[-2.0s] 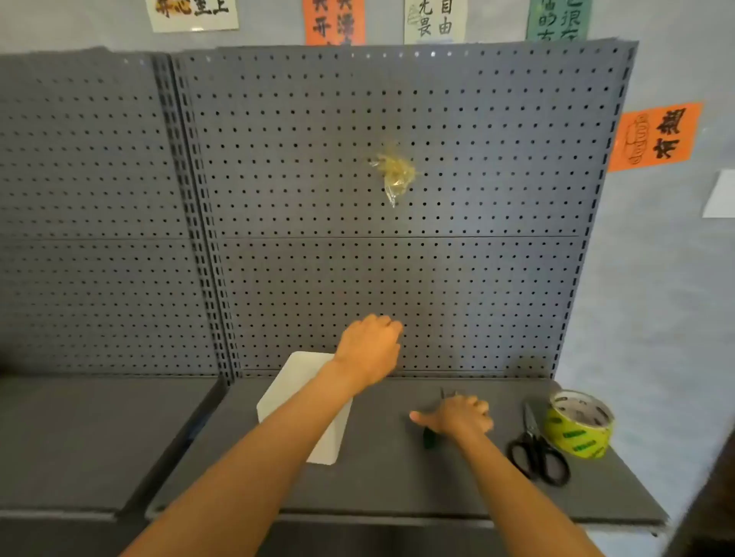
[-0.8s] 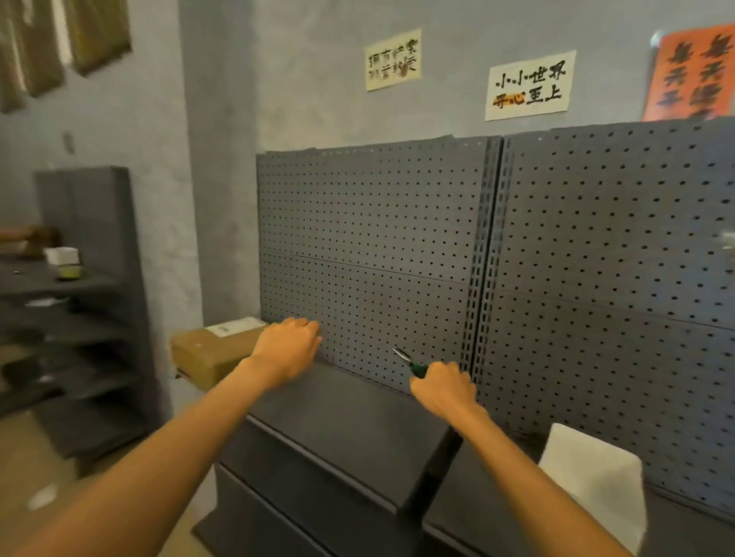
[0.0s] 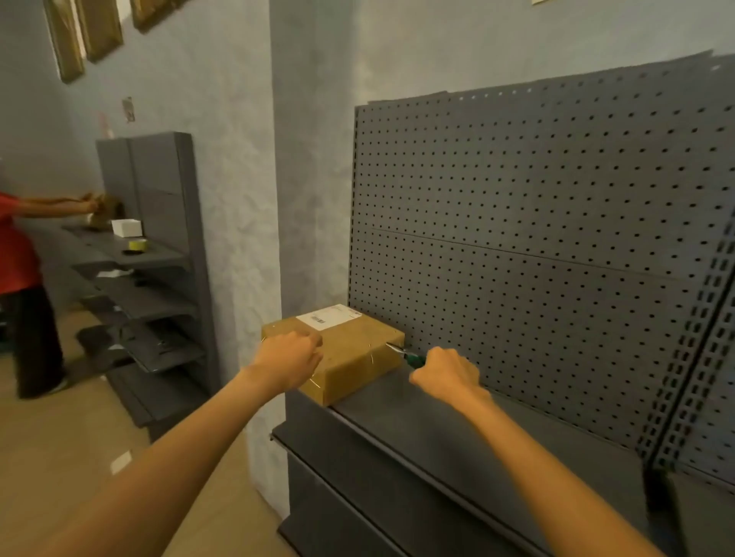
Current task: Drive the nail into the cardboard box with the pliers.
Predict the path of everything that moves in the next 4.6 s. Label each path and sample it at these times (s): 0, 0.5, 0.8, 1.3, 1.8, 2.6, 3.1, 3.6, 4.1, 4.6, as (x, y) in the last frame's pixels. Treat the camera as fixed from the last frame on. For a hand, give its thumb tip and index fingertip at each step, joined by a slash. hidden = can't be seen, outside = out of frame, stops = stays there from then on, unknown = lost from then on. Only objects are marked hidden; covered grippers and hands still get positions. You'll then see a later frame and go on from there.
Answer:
green-handled needle-nose pliers: (411, 357) (409, 313) (417, 336) (411, 342) (412, 343) (411, 341) (406, 325) (437, 345) (596, 468) outside
thin metal nail: hidden hidden hidden (396, 336) (396, 336) (396, 335) (398, 324) (431, 336) (572, 437) outside
left hand: (326, 342)/(323, 334) (359, 302)/(357, 300) (381, 305)/(378, 306) (390, 317)/(387, 327) (392, 317)/(390, 327) (391, 317)/(390, 327) (390, 317)/(388, 328) (400, 309)/(402, 309) (509, 393)/(514, 384) outside
right hand: (421, 373)/(432, 374) (411, 322)/(420, 323) (416, 343)/(430, 338) (406, 345)/(421, 337) (409, 343)/(418, 338) (408, 341)/(417, 338) (402, 331)/(412, 327) (429, 352)/(444, 350) (582, 481)/(616, 484) outside

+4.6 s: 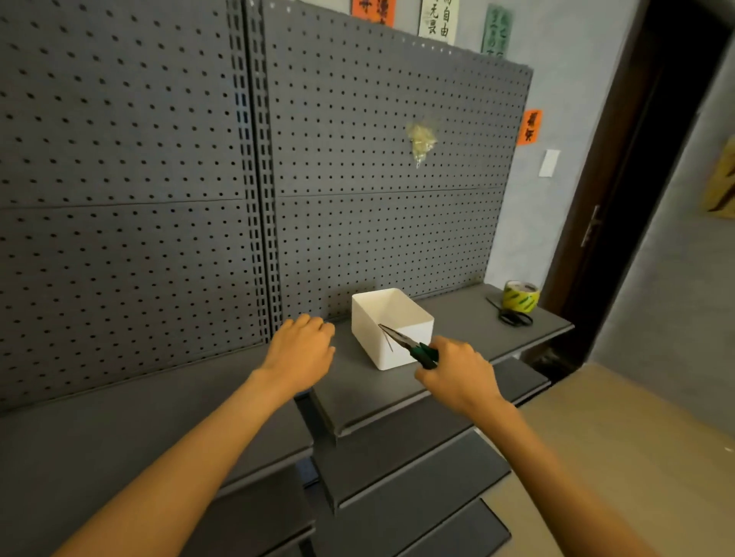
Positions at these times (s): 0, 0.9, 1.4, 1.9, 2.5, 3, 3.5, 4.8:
green-handled needle-nose pliers: (418, 349) (435, 298) (380, 308) (184, 400) outside outside outside outside
left hand: (335, 339)/(333, 326) (368, 290)/(365, 286) (309, 334)/(296, 327) (16, 500)/outside outside outside outside outside
right hand: (419, 365)/(429, 354) (437, 307)/(445, 299) (385, 318)/(385, 303) (194, 412)/(192, 382) outside outside outside outside

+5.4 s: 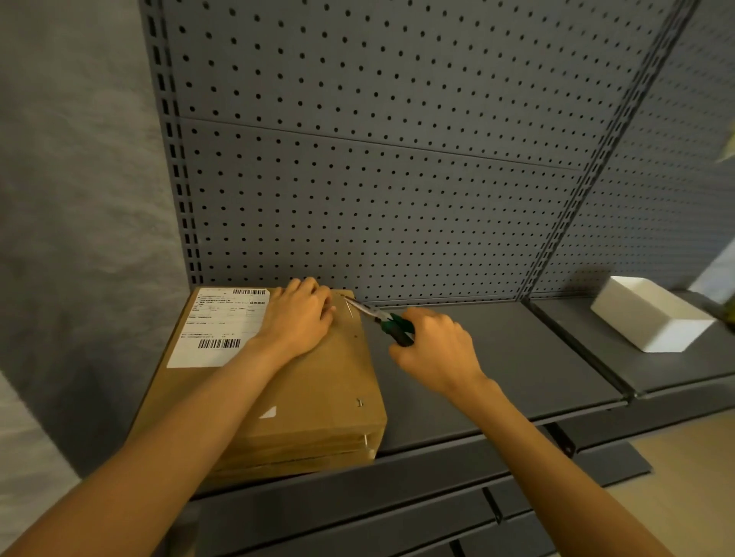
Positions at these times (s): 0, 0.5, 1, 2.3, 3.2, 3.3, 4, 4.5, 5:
green-handled needle-nose pliers: (390, 324) (430, 345) (612, 371) outside (713, 306) (719, 306) (675, 326) (573, 413) (386, 494)
thin metal nail: (349, 309) (393, 318) (559, 335) hidden hidden hidden hidden hidden hidden
left hand: (335, 302)/(330, 293) (333, 299)/(329, 291) (486, 301)/(480, 289) outside (654, 291)/(638, 284) (661, 293)/(645, 286) (649, 344)/(621, 331) outside/(502, 544) outside
right hand: (393, 338)/(402, 322) (430, 362)/(444, 351) (607, 389)/(618, 378) outside (719, 313)/(714, 307) (724, 313)/(723, 309) (687, 339)/(666, 313) (591, 441)/(561, 399) (409, 520)/(381, 464)

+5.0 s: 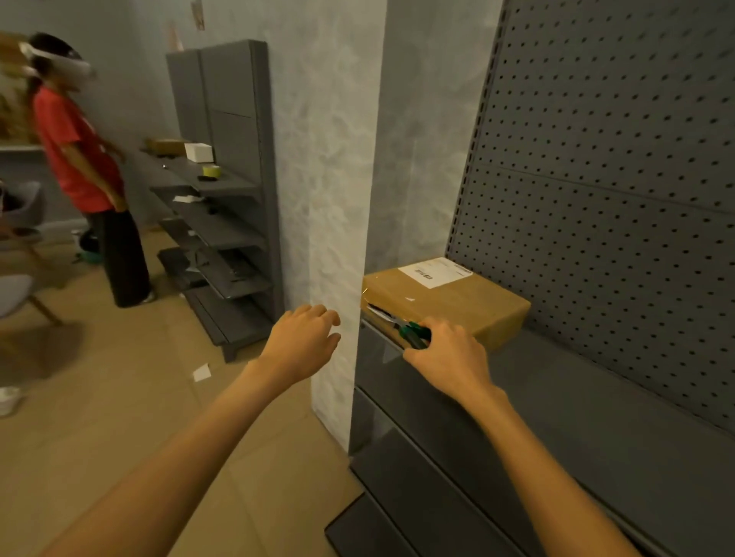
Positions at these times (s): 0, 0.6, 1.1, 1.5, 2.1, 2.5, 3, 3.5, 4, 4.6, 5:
green-handled needle-nose pliers: (405, 328) (424, 251) (458, 262) (470, 331) (461, 355) (460, 346) (457, 353) (460, 355) (458, 349) (454, 352) (460, 352)
left hand: (344, 327)/(342, 314) (378, 248)/(375, 247) (420, 254)/(425, 249) (465, 289)/(475, 287) (474, 297)/(479, 301) stops
right hand: (403, 342)/(417, 325) (419, 260)/(431, 246) (450, 269)/(468, 264) (457, 334)/(480, 337) (451, 360)/(468, 358) (454, 345)/(473, 347) (450, 354)/(465, 357) (448, 359)/(466, 362) (451, 353)/(467, 358) (443, 363)/(445, 367) (450, 365)/(456, 364)

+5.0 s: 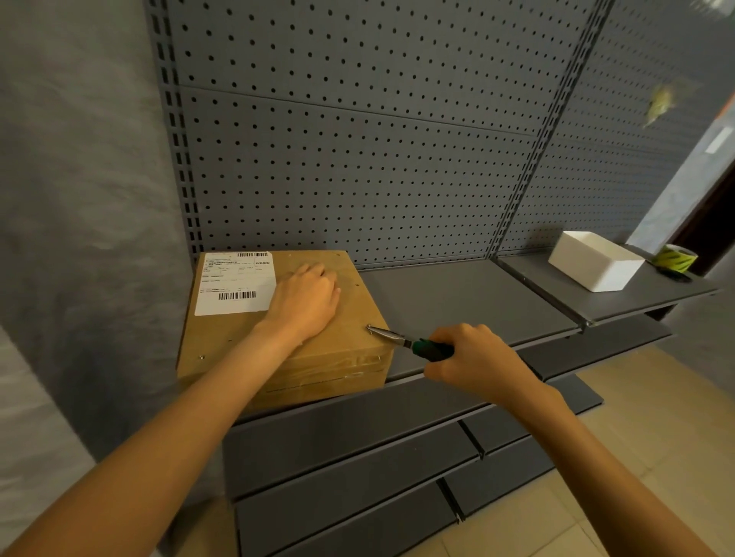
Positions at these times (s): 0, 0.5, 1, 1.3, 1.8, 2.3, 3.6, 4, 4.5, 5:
green-handled needle-nose pliers: (419, 346) (409, 296) (456, 320) (569, 328) outside outside (644, 247) (643, 240) (609, 230) (550, 322)
thin metal nail: (369, 330) (369, 278) (425, 293) (542, 297) outside outside hidden hidden hidden hidden
left hand: (338, 281)/(332, 279) (339, 282)/(332, 279) (381, 282)/(378, 270) (507, 294)/(503, 284) (706, 301)/(698, 292) outside (593, 240)/(581, 232) (599, 240)/(585, 231) (569, 246)/(550, 236) (528, 418)/(490, 408)
right hand: (426, 365)/(429, 359) (410, 317)/(418, 324) (453, 338)/(460, 328) (563, 338)/(573, 336) outside outside (648, 254)/(647, 249) (648, 248)/(643, 239) (615, 239)/(606, 226) (562, 337)/(540, 310)

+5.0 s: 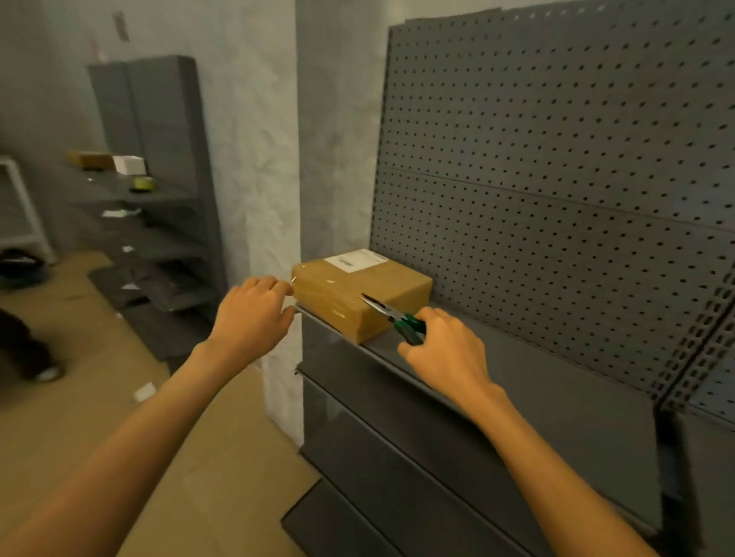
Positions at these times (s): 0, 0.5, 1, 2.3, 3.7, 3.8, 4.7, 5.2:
green-handled needle-nose pliers: (403, 323) (285, 282) (295, 219) (313, 263) (297, 274) stops
left hand: (294, 302)/(289, 287) (189, 283)/(185, 272) (234, 212)/(232, 203) (340, 255)/(351, 254) (336, 260)/(346, 262) stops
right hand: (397, 334)/(414, 318) (281, 292)/(293, 280) (293, 226)/(303, 223) (308, 263)/(319, 264) (291, 273)/(301, 278) stops

